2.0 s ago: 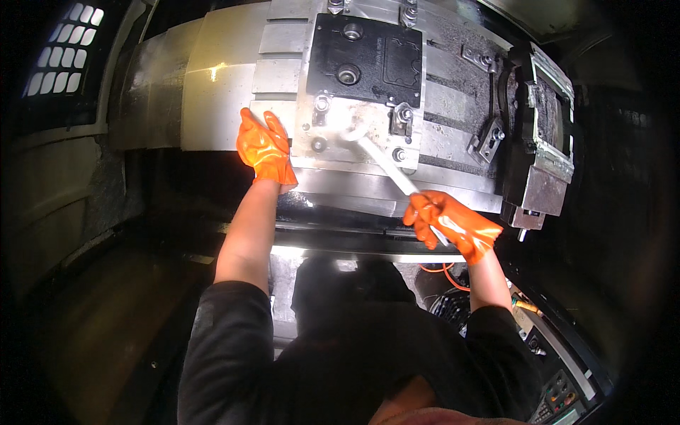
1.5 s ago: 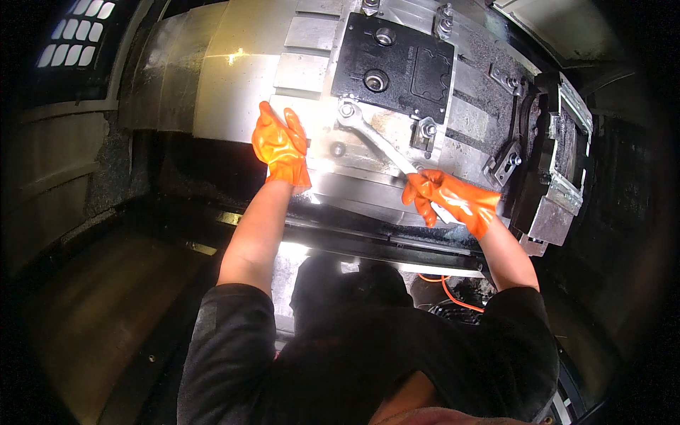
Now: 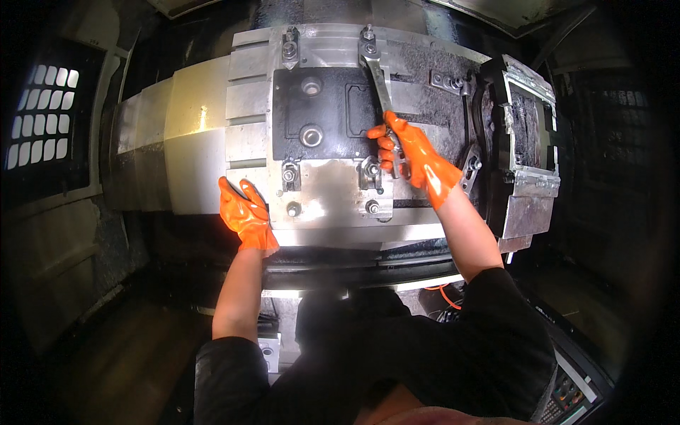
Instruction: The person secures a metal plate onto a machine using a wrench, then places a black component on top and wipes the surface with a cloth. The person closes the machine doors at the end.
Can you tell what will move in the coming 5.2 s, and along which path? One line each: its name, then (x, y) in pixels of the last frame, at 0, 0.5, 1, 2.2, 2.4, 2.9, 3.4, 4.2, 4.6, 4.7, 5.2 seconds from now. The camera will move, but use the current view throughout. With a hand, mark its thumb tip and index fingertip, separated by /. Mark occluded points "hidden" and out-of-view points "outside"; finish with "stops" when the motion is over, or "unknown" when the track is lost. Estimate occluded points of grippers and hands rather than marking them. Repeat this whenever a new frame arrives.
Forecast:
steel open-end wrench: (385, 102) (369, 100) (394, 109) (421, 87) (416, 90) (364, 203) (333, 214) (333, 219) (331, 97) (326, 96) (311, 100)
right hand: (387, 116)/(371, 137) (376, 114)/(352, 135) (401, 121)/(384, 144) (432, 91)/(432, 108) (434, 99)/(431, 111) (397, 224)/(398, 228) (358, 229)/(365, 248) (367, 230)/(379, 259) (355, 110)/(357, 141) (350, 107)/(350, 138) (331, 112)/(331, 143)

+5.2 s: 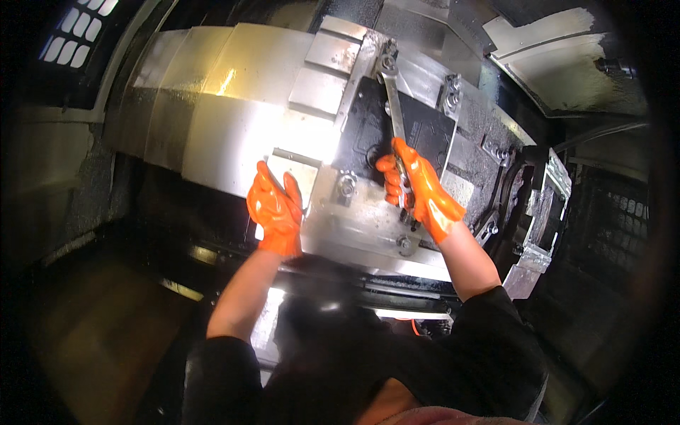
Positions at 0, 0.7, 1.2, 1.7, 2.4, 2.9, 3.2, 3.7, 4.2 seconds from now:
steel open-end wrench: (397, 125) (403, 260) (429, 259) (433, 267) (440, 277) (439, 260) (420, 154) (408, 129) (408, 129)
left hand: (288, 173)/(268, 165) (278, 166)/(271, 168) (283, 166)/(265, 165) (280, 160)/(272, 162) (285, 163)/(267, 166) (273, 164)/(271, 166) (282, 167)/(268, 163) (274, 160)/(254, 156) (260, 238)/(265, 228)
right hand: (401, 140)/(386, 168) (417, 281)/(397, 296) (433, 280)/(419, 298) (436, 285)/(424, 301) (446, 291)/(431, 305) (434, 283)/(422, 294) (433, 182)/(439, 171) (436, 263)/(441, 255) (463, 338)/(456, 340)

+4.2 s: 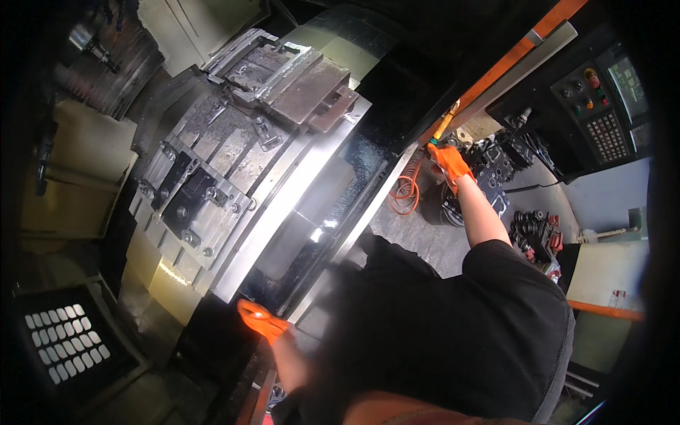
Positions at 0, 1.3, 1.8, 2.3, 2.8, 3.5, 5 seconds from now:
yellow air blow gun with orange hose: (444, 124) (389, 243) (381, 256) (319, 66) (266, 50) (309, 15) (286, 34)
left hand: (243, 305)/(245, 298) (233, 335)/(222, 301) (229, 323)/(222, 300) (326, 344)/(329, 341) (355, 330)/(359, 328) (355, 329)/(360, 326) (352, 319)/(360, 314)
right hand: (427, 146)/(430, 154) (407, 216)/(387, 209) (405, 237)/(397, 219) (319, 75)/(335, 83) (273, 62)/(285, 64) (311, 23)/(325, 29) (290, 45)/(317, 49)

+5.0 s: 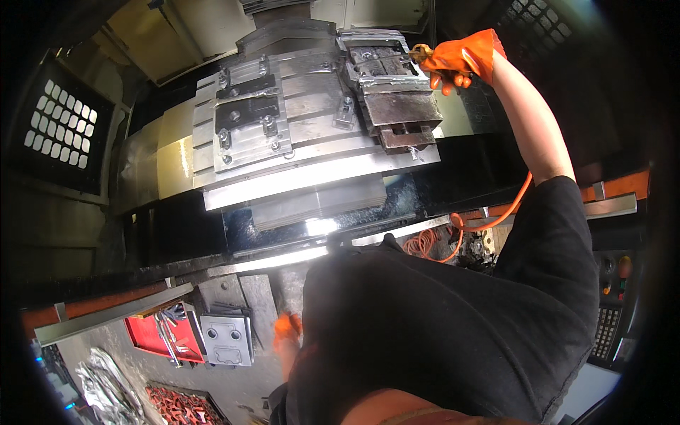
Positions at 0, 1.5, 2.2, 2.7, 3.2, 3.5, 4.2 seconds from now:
yellow air blow gun with orange hose: (421, 53) (301, 304) (252, 333) (246, 331) (238, 327) (238, 342) (265, 332)
dark ribbed casting plate with two round holes: (226, 340) (226, 340) (237, 328) (241, 322) (241, 322) (245, 318) (245, 317)
left hand: (286, 310)/(295, 312) (212, 326)/(209, 312) (233, 358)/(234, 352) (237, 338)/(243, 341) (242, 336)/(251, 342) (249, 336)/(254, 338) (253, 348)/(258, 345)
right hand: (417, 63)/(434, 83) (308, 315)/(318, 303) (256, 339)/(268, 334) (254, 337)/(266, 329) (244, 337)/(256, 325) (245, 347)/(256, 337) (268, 340)/(284, 333)

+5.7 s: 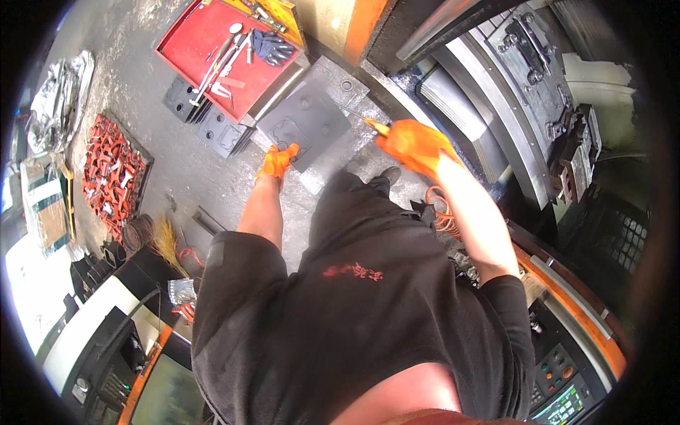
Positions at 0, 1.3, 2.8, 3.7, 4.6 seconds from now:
yellow air blow gun with orange hose: (378, 127) (546, 257) hidden hidden hidden
dark ribbed casting plate with two round holes: (304, 124) (329, 94) (582, 144) (574, 140) (576, 134)
left hand: (296, 145)/(282, 146) (352, 87)/(353, 81) (589, 123)/(576, 118) (580, 123)/(572, 120) (578, 114)/(574, 110)
right hand: (381, 149)/(397, 163) (544, 243)/(533, 247) (598, 157)/(590, 160) (585, 158)/(576, 159) (589, 154)/(583, 158)

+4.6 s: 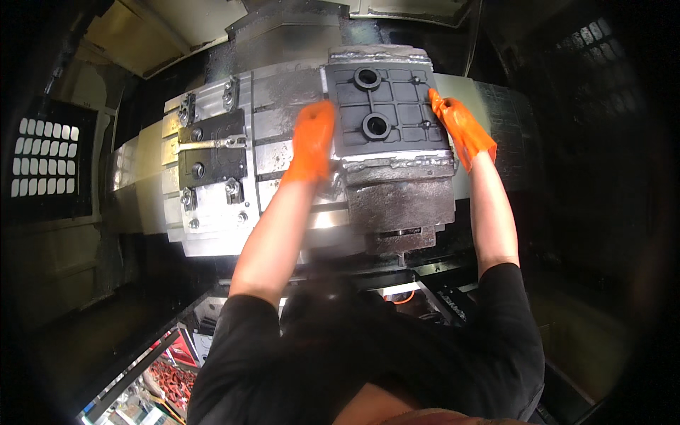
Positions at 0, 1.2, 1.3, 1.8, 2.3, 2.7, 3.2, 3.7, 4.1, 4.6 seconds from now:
left hand: (333, 108)/(332, 104) (392, 211)/(385, 215) (392, 210)/(385, 214) (397, 204)/(390, 207) (401, 203)/(395, 202) (404, 210)/(398, 210) (339, 77)/(341, 66) (337, 74)/(342, 64) (339, 137)/(337, 113) (391, 299)/(401, 281)
right hand: (437, 94)/(443, 102) (437, 74)/(428, 67) (454, 106)/(446, 94) (448, 146)/(439, 131) (351, 146)/(338, 135) (341, 65)/(337, 59) (451, 139)/(458, 141) (447, 141)/(451, 147) (467, 174)/(471, 159) (447, 338)/(438, 309)

